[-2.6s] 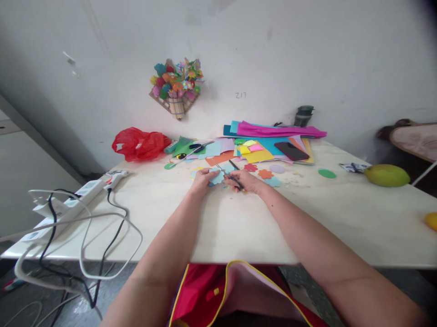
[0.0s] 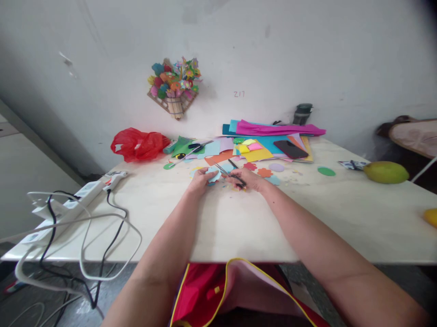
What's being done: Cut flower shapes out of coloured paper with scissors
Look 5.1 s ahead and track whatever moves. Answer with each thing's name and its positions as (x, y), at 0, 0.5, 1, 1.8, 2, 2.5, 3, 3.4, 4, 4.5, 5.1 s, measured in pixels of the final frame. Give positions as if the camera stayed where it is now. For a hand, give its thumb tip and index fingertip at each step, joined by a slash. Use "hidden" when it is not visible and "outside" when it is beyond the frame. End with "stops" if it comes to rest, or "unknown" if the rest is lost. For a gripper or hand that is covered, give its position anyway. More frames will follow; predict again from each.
black-handled scissors: (231, 176) (232, 178) (233, 178) (233, 178) (233, 178) (233, 178) (233, 178) (232, 178) (233, 175) (235, 166) (232, 167)
light blue paper flower: (214, 174) (215, 177) (215, 177) (214, 176) (214, 176) (214, 176) (214, 176) (213, 176) (214, 176) (217, 174) (222, 178)
left hand: (219, 172)/(215, 174) (219, 174)/(218, 175) (220, 174)/(218, 175) (220, 174)/(218, 174) (219, 173)/(218, 174) (219, 173)/(218, 173) (219, 173)/(218, 174) (219, 174)/(218, 174) (220, 174)/(219, 174) (223, 179)/(221, 172) (229, 184)/(228, 171)
right hand: (226, 181)/(229, 183) (228, 183)/(228, 184) (228, 186)/(229, 185) (227, 186)/(228, 184) (228, 186)/(229, 185) (228, 186)/(229, 184) (227, 186)/(228, 184) (227, 187)/(228, 184) (228, 183)/(229, 180) (230, 177)/(230, 170) (227, 177)/(227, 169)

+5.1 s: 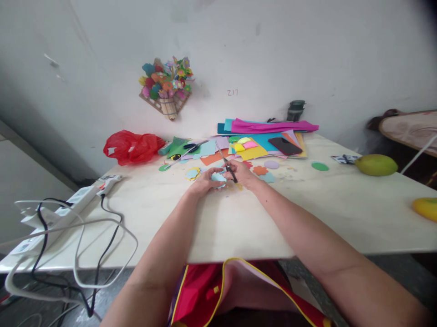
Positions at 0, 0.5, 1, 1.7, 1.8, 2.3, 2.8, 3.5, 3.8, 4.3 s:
black-handled scissors: (227, 166) (227, 165) (227, 171) (228, 175) stops
light blue paper flower: (218, 177) (216, 174) (211, 172) stops
left hand: (225, 184)/(223, 170) (220, 175)/(216, 174) (216, 171)/(216, 171) stops
right hand: (223, 177)/(223, 168) (221, 176)/(224, 168) (219, 176)/(224, 176) (222, 181)/(226, 180) stops

